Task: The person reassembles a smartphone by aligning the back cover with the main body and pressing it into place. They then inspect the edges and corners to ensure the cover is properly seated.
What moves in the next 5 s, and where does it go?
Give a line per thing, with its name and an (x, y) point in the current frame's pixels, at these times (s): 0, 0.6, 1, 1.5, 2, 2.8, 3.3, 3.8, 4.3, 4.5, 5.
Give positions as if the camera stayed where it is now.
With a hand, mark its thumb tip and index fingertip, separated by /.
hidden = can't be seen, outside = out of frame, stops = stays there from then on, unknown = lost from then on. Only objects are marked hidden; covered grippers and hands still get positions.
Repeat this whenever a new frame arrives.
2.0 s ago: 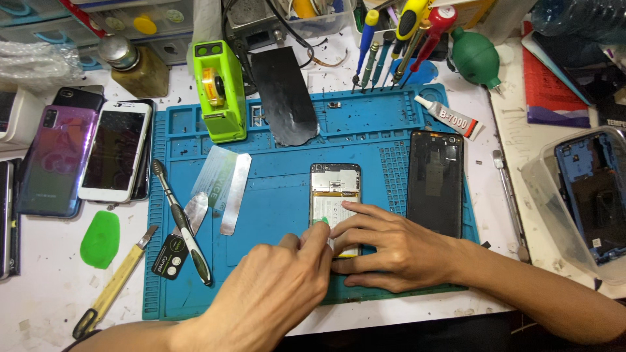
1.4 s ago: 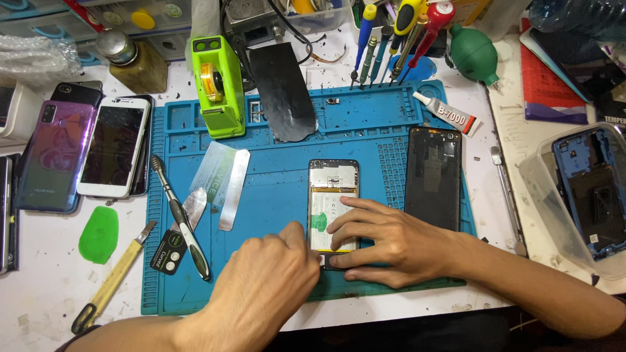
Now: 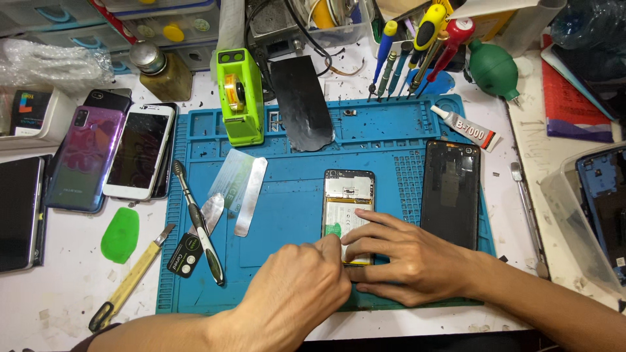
black phone back cover: (451, 194) (451, 194) (451, 194) (451, 194) (444, 199) (444, 199) (443, 200) stops
small silver precision screwdriver: hidden hidden (261, 224) (219, 163) (241, 174) (276, 178) hidden hidden hidden hidden hidden
left hand: (314, 269)/(317, 278) (319, 263)/(317, 277) (295, 209)/(278, 199) (225, 163)/(215, 157) (242, 176)/(233, 170) (272, 178)/(260, 169) (317, 215)/(312, 194) stops
right hand: (356, 287)/(349, 276) (361, 279)/(347, 274) (379, 251)/(361, 242) (409, 175)/(402, 158) (403, 189)/(448, 124) (413, 189)/(438, 120) (414, 190)/(434, 119) (411, 189)/(432, 121) stops

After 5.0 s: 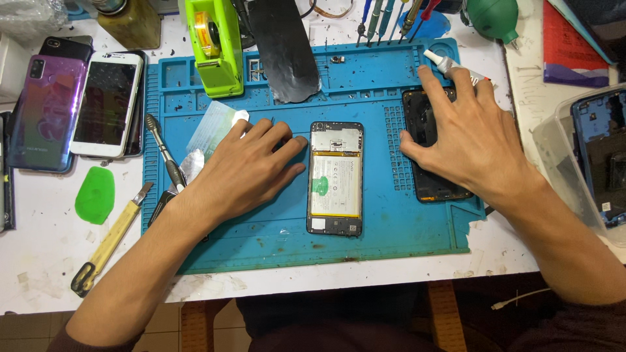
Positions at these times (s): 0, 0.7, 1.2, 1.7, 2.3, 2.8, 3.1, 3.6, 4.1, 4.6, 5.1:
smartphone body with black screen and exposed battery: (335, 179) (335, 179) (335, 179) (335, 179) (335, 179) (339, 176) (339, 169) (344, 167) (291, 123) (314, 156) (334, 159)
black phone back cover: (430, 146) (432, 145) (415, 147) (416, 145) (411, 155) (418, 154) (419, 151) (412, 144) (363, 146) (369, 158) (374, 158)
left hand: (301, 167)/(299, 144) (301, 165)/(299, 143) (303, 164)/(303, 140) (310, 164)/(313, 133) (313, 165)/(321, 130) (360, 195)/(301, 162) (372, 193)/(308, 147) (354, 181)/(330, 161) (245, 54)/(327, 116) (309, 112)/(326, 121) (322, 133)/(327, 126)
right hand: (401, 136)/(424, 67) (402, 135)/(423, 65) (388, 144)/(402, 72) (382, 146)/(396, 77) (376, 154)/(389, 77) (394, 129)/(397, 72) (407, 119)/(401, 73) (410, 115)/(401, 83) (385, 123)/(377, 99) (368, 174)/(363, 96) (366, 180)/(356, 110)

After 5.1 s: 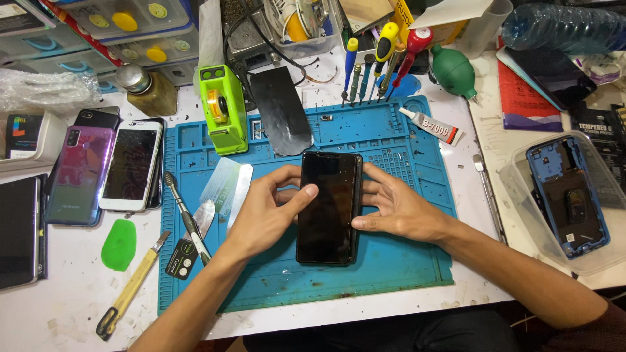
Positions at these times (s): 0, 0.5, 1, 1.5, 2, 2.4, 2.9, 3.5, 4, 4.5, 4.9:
smartphone body with black screen and exposed battery: (326, 207) (329, 209) (330, 209) (332, 213) (331, 215) (331, 219) (331, 221) (332, 224) (332, 230) (333, 230) (334, 226)
left hand: (313, 188)/(318, 180) (315, 191)/(319, 178) (317, 190)/(320, 178) (324, 199)/(305, 202) (322, 196)/(300, 195) (299, 178)/(314, 175) (301, 180)/(312, 182) (303, 186)/(311, 192) (307, 193)/(312, 199) (308, 195)/(317, 195) (309, 192)/(320, 189)
right hand: (353, 226)/(342, 164) (352, 228)/(340, 169) (351, 228)/(339, 170) (346, 230)/(339, 179) (349, 231)/(339, 185) (350, 232)/(336, 187) (347, 235)/(332, 188) (349, 240)/(336, 195) (364, 198)/(353, 184) (362, 199)/(353, 186) (366, 191)/(357, 177)

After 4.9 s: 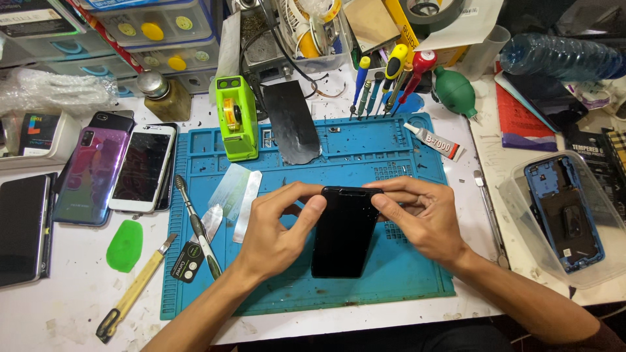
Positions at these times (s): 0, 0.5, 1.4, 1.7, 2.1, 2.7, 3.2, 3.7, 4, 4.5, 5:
smartphone body with black screen and exposed battery: (344, 232) (348, 234) (347, 231) (347, 222) (353, 225) (354, 228) (355, 227) (360, 223) (368, 217) (378, 204) (389, 197)
left hand: (322, 198)/(332, 196) (328, 206)/(332, 207) (327, 185)/(333, 183) (256, 147)/(257, 145) (263, 165)/(272, 156) (334, 202)/(340, 205) (334, 198)/(338, 205) (343, 215)/(336, 226) (350, 230)/(325, 241) (349, 223)/(337, 235) (346, 219)/(342, 219)
right hand: (375, 200)/(366, 186) (376, 203)/(368, 191) (373, 203)/(366, 188) (377, 183)/(370, 173) (380, 183)/(374, 172) (380, 189)/(374, 179) (351, 225)/(348, 214) (362, 222)/(362, 222) (366, 224)/(374, 226) (377, 208)/(378, 210) (386, 201)/(388, 197)

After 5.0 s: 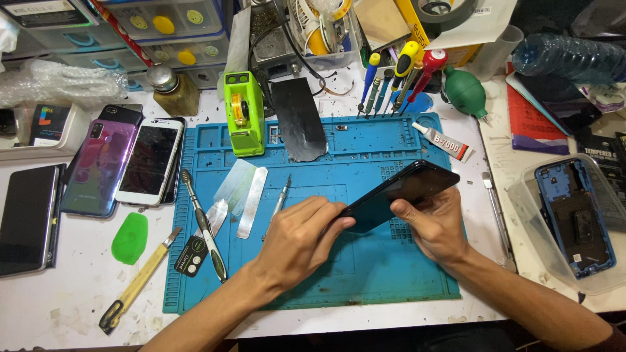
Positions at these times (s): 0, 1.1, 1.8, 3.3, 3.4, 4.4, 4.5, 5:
smartphone body with black screen and exposed battery: (396, 196) (380, 199) (358, 202) (345, 215) (343, 218) (354, 209) (353, 213) (354, 206)
left hand: (351, 217)/(347, 216) (339, 208)/(332, 190) (313, 190)/(324, 182) (328, 208)/(326, 207) (329, 213)/(325, 213) (327, 191)/(320, 219) (327, 194)/(322, 220) (335, 197)/(325, 212)
right hand: (393, 199)/(395, 196) (396, 203)/(402, 195) (374, 210)/(364, 196) (369, 222)/(357, 230) (369, 222)/(357, 230) (368, 200)/(352, 200) (353, 225)/(341, 210) (356, 215)/(345, 194)

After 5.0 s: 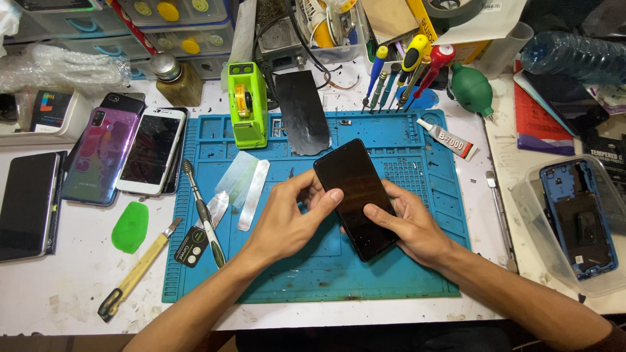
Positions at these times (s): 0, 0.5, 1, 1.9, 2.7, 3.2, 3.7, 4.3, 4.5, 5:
left hand: (338, 190)/(327, 205) (344, 195)/(333, 202) (345, 205)/(338, 212) (214, 174)/(210, 178) (330, 204)/(333, 206) (323, 185)/(329, 200) (321, 182)/(329, 194) (324, 195)/(338, 185) (329, 208)/(339, 183) (331, 222)/(342, 177)
right hand: (359, 208)/(349, 187) (366, 201)/(357, 177) (369, 198)/(362, 179) (359, 226)/(352, 181) (363, 237)/(350, 183) (370, 258)/(342, 185) (369, 259)/(343, 184) (361, 234)/(350, 179) (356, 235)/(345, 181) (358, 231)/(352, 178)

